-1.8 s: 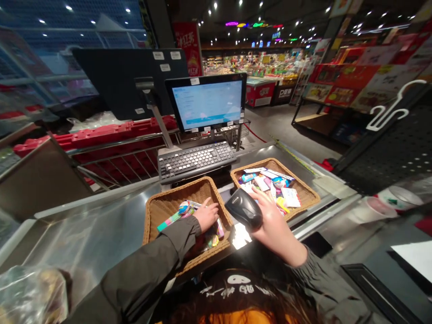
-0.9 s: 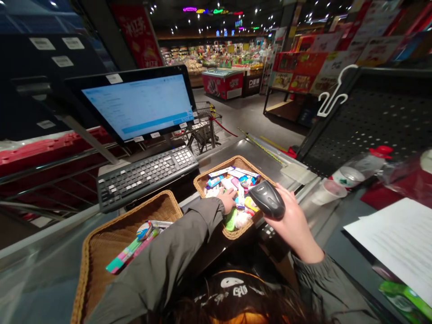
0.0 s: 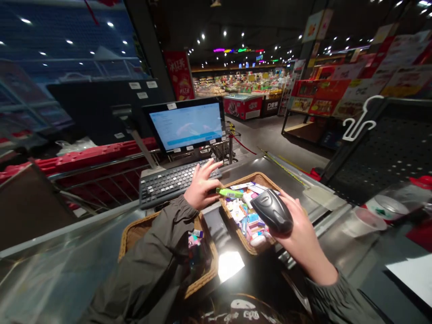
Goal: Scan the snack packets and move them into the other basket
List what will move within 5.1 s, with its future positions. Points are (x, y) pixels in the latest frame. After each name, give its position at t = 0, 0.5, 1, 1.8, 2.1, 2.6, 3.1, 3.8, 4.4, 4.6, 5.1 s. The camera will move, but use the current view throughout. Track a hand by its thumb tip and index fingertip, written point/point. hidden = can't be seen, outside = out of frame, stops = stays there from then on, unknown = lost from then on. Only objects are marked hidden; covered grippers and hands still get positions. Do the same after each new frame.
black handheld barcode scanner: (272, 211) (205, 239) (179, 261) (190, 248) (199, 237) (214, 231) (263, 213) (289, 211) (266, 217) (246, 226) (219, 244)
lime green candy stick: (230, 193) (164, 197) (137, 206) (163, 217) (180, 222) (193, 222) (194, 225) (196, 228) stops
white and pink candy egg: (258, 239) hidden hidden hidden hidden hidden hidden (253, 234) (225, 180) (208, 179) (173, 190)
left hand: (221, 194)/(223, 190) (148, 203)/(152, 198) (117, 216)/(123, 210) (155, 223)/(152, 221) (174, 227)/(172, 226) (188, 220)/(190, 225) (223, 216)/(225, 209) (260, 222)/(261, 224) (216, 174)/(216, 178) (194, 174)/(195, 177) (156, 186)/(159, 191)
right hand: (268, 224)/(270, 201) (207, 254)/(195, 226) (184, 275)/(165, 251) (193, 264)/(183, 240) (203, 252)/(195, 232) (217, 244)/(211, 225) (261, 226)/(262, 208) (285, 222)/(287, 206) (264, 229)/(263, 206) (249, 236)/(241, 212) (223, 254)/(212, 230)

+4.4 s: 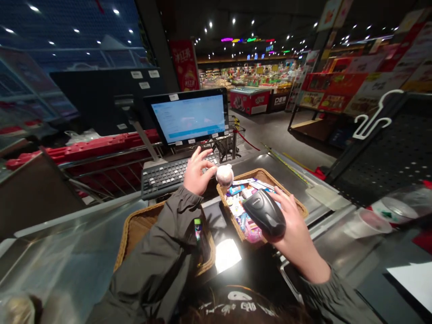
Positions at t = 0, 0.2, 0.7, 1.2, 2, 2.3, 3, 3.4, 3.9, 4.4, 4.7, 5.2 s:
black handheld barcode scanner: (264, 213) (243, 221) (214, 237) (206, 240) (210, 239) (223, 237) (304, 219) (303, 213) (305, 215) (307, 218) (303, 216) (307, 217)
white and pink candy egg: (225, 175) (205, 173) (168, 184) (165, 198) (184, 258) hidden hidden hidden hidden hidden hidden hidden
left hand: (215, 168)/(215, 172) (192, 167)/(194, 171) (154, 177)/(157, 182) (153, 192)/(155, 196) (186, 243)/(188, 245) (194, 239)/(194, 239) (269, 228)/(272, 229) (277, 221)/(274, 227) (260, 211)/(264, 210) (237, 199)/(240, 200) (240, 196)/(240, 199) (241, 190)/(241, 192)
right hand: (261, 225)/(261, 202) (245, 231)/(239, 208) (217, 247)/(207, 223) (213, 251)/(200, 229) (213, 252)/(206, 232) (227, 249)/(222, 229) (298, 229)/(303, 208) (299, 223)/(302, 204) (301, 225)/(304, 206) (302, 227)/(306, 208) (299, 226)/(302, 208) (303, 226)/(307, 206)

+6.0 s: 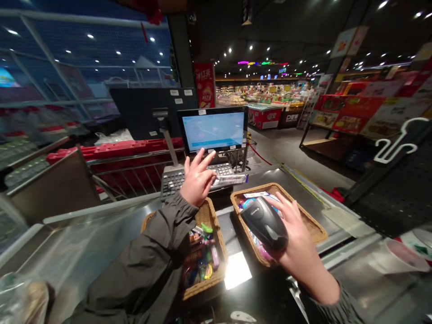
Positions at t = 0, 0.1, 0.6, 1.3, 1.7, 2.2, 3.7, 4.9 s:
black handheld barcode scanner: (265, 223) (251, 226) (226, 238) (218, 243) (227, 248) (291, 233) (304, 228) (289, 227)
purple and white candy stick: (231, 179) (220, 182) (198, 193) (189, 229) (194, 227) (194, 227) (194, 227) hidden
red and white snack packet: hidden hidden hidden hidden hidden (250, 219) hidden (250, 195)
left hand: (214, 176)/(215, 180) (204, 178)/(206, 182) (176, 189)/(180, 193) (175, 224)/(177, 229) (173, 240)/(176, 238) (249, 218)/(248, 210) unknown
right hand: (265, 234)/(260, 211) (255, 236)/(249, 212) (230, 250)/(220, 225) (221, 257)/(214, 234) (233, 260)/(224, 239) (288, 245)/(289, 224) (301, 239)/(303, 219) (288, 239)/(287, 217)

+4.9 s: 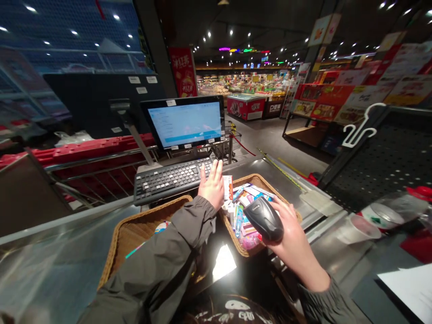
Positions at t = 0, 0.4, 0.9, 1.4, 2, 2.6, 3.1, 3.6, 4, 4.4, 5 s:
black handheld barcode scanner: (264, 220) (222, 226) (194, 240) (197, 245) (222, 243) (268, 224) (271, 216) (243, 202) (207, 213) (193, 220) (182, 231)
red and white snack packet: (227, 190) (190, 196) (161, 215) (170, 246) (179, 252) hidden hidden hidden (170, 257) stops
small blue candy pack: hidden hidden hidden hidden hidden (237, 193) (238, 187) (205, 163) (165, 167) (148, 179) (156, 217)
left hand: (223, 193)/(223, 175) (183, 200)/(185, 185) (152, 221)/(156, 202) (159, 264)/(168, 235) (175, 264)/(180, 243) (238, 199)/(232, 193) (234, 189)/(234, 187) (194, 170)/(196, 169) (154, 177)/(155, 176) (137, 188)/(138, 185) (146, 222)/(148, 222)
right hand: (263, 231)/(262, 210) (227, 236)/(218, 216) (200, 254)/(189, 231) (202, 259)/(193, 238) (226, 256)/(219, 235) (268, 235)/(266, 216) (269, 225)/(269, 208) (243, 214)/(240, 194) (207, 229)/(202, 206) (192, 237)/(188, 214) (184, 247)/(178, 227)

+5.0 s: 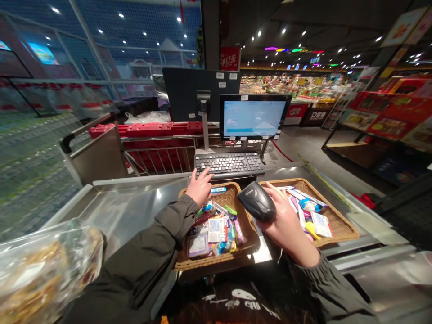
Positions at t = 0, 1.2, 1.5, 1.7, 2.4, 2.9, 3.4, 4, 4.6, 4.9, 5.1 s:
black handheld barcode scanner: (257, 202) (325, 217) (343, 217) (347, 217) (348, 220) (319, 208) (281, 206) (270, 213) (257, 215) (257, 215) (262, 216)
small blue candy pack: (218, 190) (218, 205) stops
red and white snack packet: hidden hidden hidden hidden (298, 192) (289, 172) (254, 175) (229, 189) (204, 219) stops
left hand: (210, 192)/(211, 192) (276, 194)/(273, 195) (286, 199)/(284, 200) (291, 199)/(285, 197) (296, 190)/(294, 192) (273, 169)/(273, 173) (238, 171)/(240, 174) (217, 185)/(218, 189) (200, 208)/(201, 212) unknown
right hand: (258, 215)/(254, 198) (321, 227)/(326, 209) (337, 226)/(344, 208) (341, 224)/(347, 209) (341, 226)/(347, 210) (317, 219)/(320, 197) (283, 220)/(279, 198) (271, 227)/(267, 208) (262, 229)/(255, 212) (261, 230)/(254, 212) (265, 229)/(259, 212)

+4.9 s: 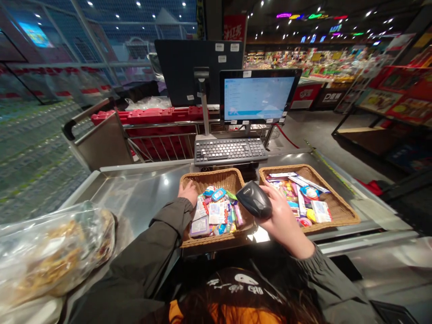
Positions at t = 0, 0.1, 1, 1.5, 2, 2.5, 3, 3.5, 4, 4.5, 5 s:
black handheld barcode scanner: (254, 200) (259, 201) (359, 216) (365, 215) (371, 219) (371, 219) (357, 206) (291, 205) (264, 213) (269, 212) (303, 207)
white and blue candy egg: (310, 192) (310, 192) (310, 192) (310, 192) (315, 193) (312, 193) (298, 163) (245, 163) (217, 174) (223, 198) hidden
right hand: (258, 213)/(252, 197) (262, 213)/(257, 197) (355, 224)/(362, 210) (360, 224)/(368, 208) (366, 227)/(376, 210) (365, 227)/(376, 209) (352, 213)/(353, 192) (293, 212)/(284, 190) (269, 221)/(258, 199) (273, 223)/(265, 206) (303, 217)/(301, 198)

